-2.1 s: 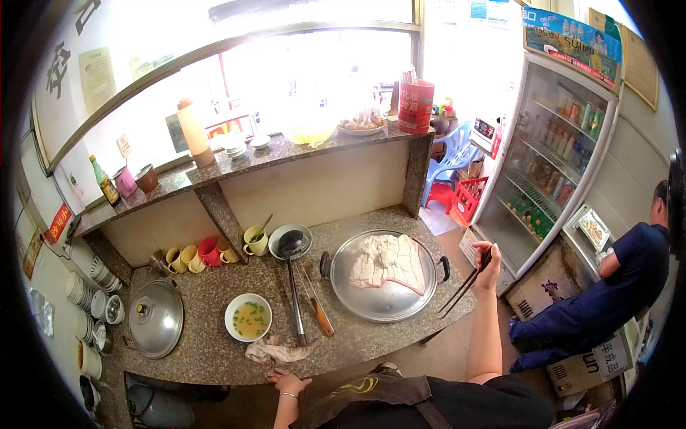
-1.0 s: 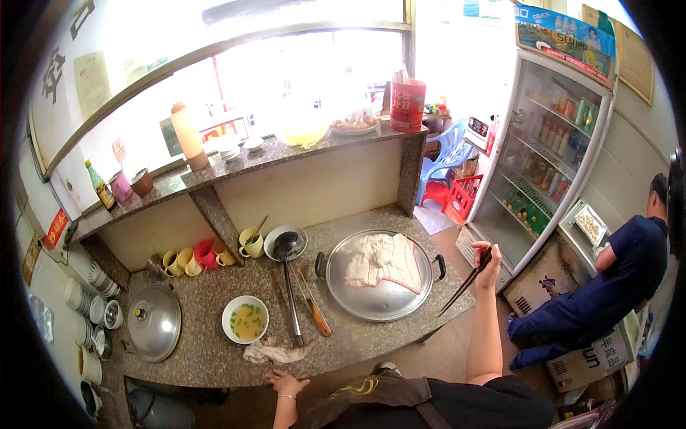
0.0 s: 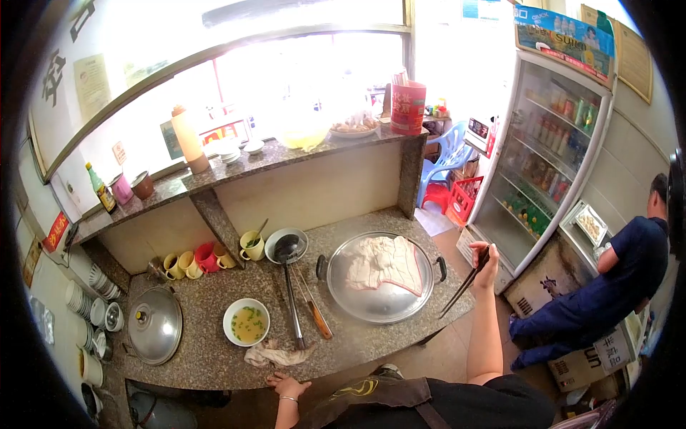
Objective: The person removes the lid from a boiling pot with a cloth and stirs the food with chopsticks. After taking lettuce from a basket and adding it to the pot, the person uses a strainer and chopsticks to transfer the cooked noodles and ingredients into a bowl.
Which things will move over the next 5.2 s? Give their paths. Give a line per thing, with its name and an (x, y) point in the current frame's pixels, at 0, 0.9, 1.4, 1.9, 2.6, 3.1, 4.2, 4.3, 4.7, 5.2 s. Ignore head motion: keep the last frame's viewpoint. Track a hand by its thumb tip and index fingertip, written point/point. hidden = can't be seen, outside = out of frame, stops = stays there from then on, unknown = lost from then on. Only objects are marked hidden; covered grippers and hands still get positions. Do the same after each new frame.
long dark chopsticks: (464, 285) (463, 284) (462, 284) (461, 283) (478, 270) (500, 269) (429, 292) (419, 303) (413, 309) (426, 298)
large steel pot lid: (381, 277) (381, 277) (381, 277) (381, 277) (381, 277) (381, 277) (237, 313) (222, 325) (204, 338) (214, 336)
white cloth with red trim: (385, 264) (385, 264) (385, 264) (385, 264) (385, 264) (391, 257) (234, 297) (217, 309) (198, 323) (209, 322)
left hand: (311, 383)/(274, 374) (311, 383)/(273, 374) (312, 382)/(274, 374) (310, 384)/(274, 374) (325, 357)/(314, 344) (394, 262)/(389, 248) (222, 296)/(215, 282) (204, 308)/(197, 296) (184, 323)/(177, 311) (196, 322)/(187, 310)
right hand: (494, 245)/(472, 246) (493, 244)/(471, 245) (493, 243)/(472, 246) (492, 242)/(471, 245) (514, 243)/(489, 245) (515, 260)/(508, 262) (434, 286)/(433, 290) (428, 296)/(424, 301) (436, 319)/(430, 317) (449, 300)/(442, 302)

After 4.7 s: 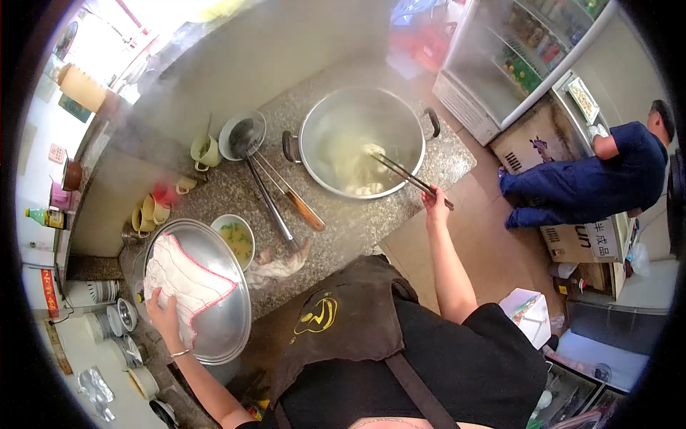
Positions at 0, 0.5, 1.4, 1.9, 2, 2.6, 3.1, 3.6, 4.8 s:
long dark chopsticks: (411, 178) (426, 164) (424, 147) (408, 178) (404, 176) (415, 152) (366, 127) (427, 155) (507, 207)
large steel pot lid: (198, 291) (206, 284) (217, 283) (218, 281) (218, 280) (221, 284) (227, 280) (239, 269) (366, 140)
white cloth with red trim: (183, 284) (192, 276) (205, 274) (206, 272) (205, 272) (208, 275) (215, 274) (226, 261) (375, 123)
left hand: (170, 298)/(157, 289) (179, 291)/(165, 282) (193, 290)/(179, 281) (192, 287)/(177, 276) (193, 288)/(178, 278) (195, 292)/(181, 282) (202, 289)/(188, 278) (215, 276)/(201, 263) (383, 123)/(378, 108)
right hand: (441, 189)/(432, 186) (454, 166)/(445, 168) (428, 139)/(427, 140) (424, 175)/(417, 176) (431, 178)/(424, 178) (438, 154)/(431, 154) (373, 132)/(369, 127) (432, 149)/(431, 151) (544, 225)/(537, 222)

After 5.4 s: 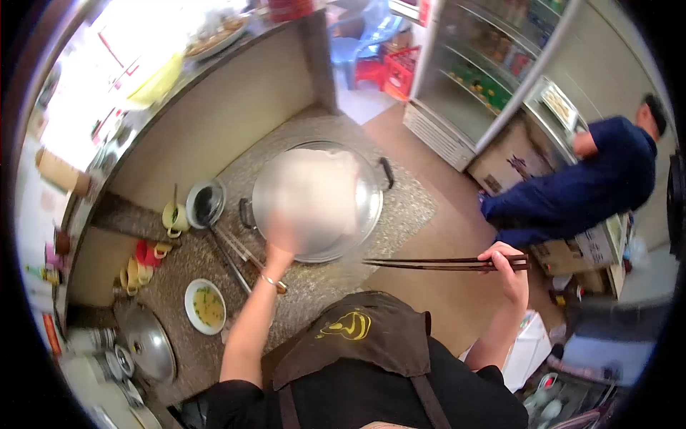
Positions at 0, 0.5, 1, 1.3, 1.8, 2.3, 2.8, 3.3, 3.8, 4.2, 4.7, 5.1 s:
long dark chopsticks: (445, 264) (354, 260) (315, 274) (322, 272) (332, 265) (340, 264) (349, 259) (356, 247) (341, 269) (337, 262) (338, 259) (341, 259)
left hand: (298, 234)/(287, 215) (271, 347)/(245, 353) (284, 344)/(249, 352) (283, 342)/(249, 352) (285, 342)/(251, 351) (286, 346)/(256, 346) unknown
right hand: (493, 253)/(483, 259) (369, 227)/(372, 225) (315, 224)/(310, 245) (328, 220)/(314, 236) (342, 202)/(315, 218) (347, 209)/(315, 220) (353, 194)/(322, 203) (380, 184)/(346, 194) (350, 221)/(322, 230) (341, 213)/(315, 224) (347, 200)/(320, 217) (350, 201)/(323, 217)

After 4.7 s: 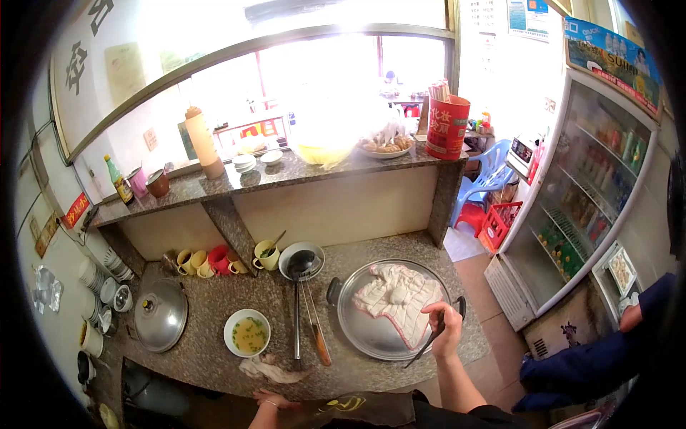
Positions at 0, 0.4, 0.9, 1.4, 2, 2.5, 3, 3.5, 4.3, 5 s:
long dark chopsticks: (426, 344) (427, 345) (428, 346) (421, 350) (348, 383) (331, 389) (342, 396) (339, 395) (330, 395) (330, 391)
right hand: (452, 308)/(426, 314) (454, 309)/(427, 314) (459, 311)/(431, 316) (453, 317)/(425, 321) (384, 365)/(357, 364) (358, 367)/(339, 363) (381, 374)/(353, 367) (374, 367)/(349, 363) (369, 369)/(345, 365) (371, 364)/(345, 360)

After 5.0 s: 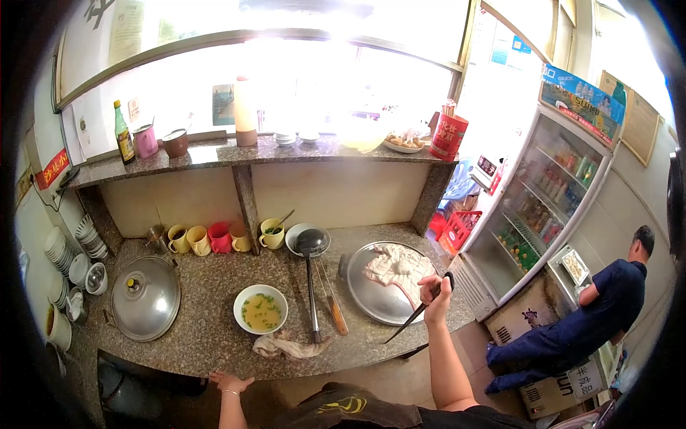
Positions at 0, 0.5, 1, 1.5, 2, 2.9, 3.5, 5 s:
right hand: (449, 276)/(421, 285) (445, 278)/(418, 286) (446, 278)/(419, 288) (446, 276)/(420, 284) (443, 272)/(418, 281) (434, 266)/(409, 275) (440, 279)/(413, 286) (437, 281)/(410, 287)

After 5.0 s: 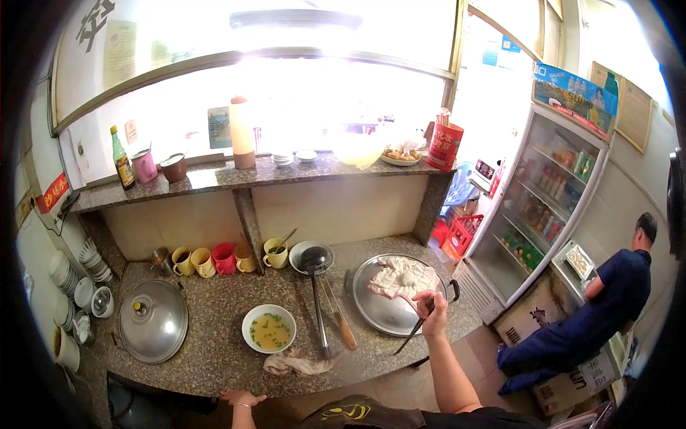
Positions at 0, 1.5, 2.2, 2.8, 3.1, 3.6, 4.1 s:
left hand: (265, 396)/(230, 391) (267, 396)/(245, 394) (267, 393)/(241, 391) (266, 398)/(240, 392) (265, 397)/(238, 387) (265, 396)/(245, 403) (266, 396)/(242, 402)
right hand: (441, 293)/(415, 301) (449, 286)/(425, 294) (435, 280)/(413, 289) (437, 285)/(415, 293) (440, 291)/(417, 299) (433, 294)/(411, 303) (434, 299)/(410, 307)

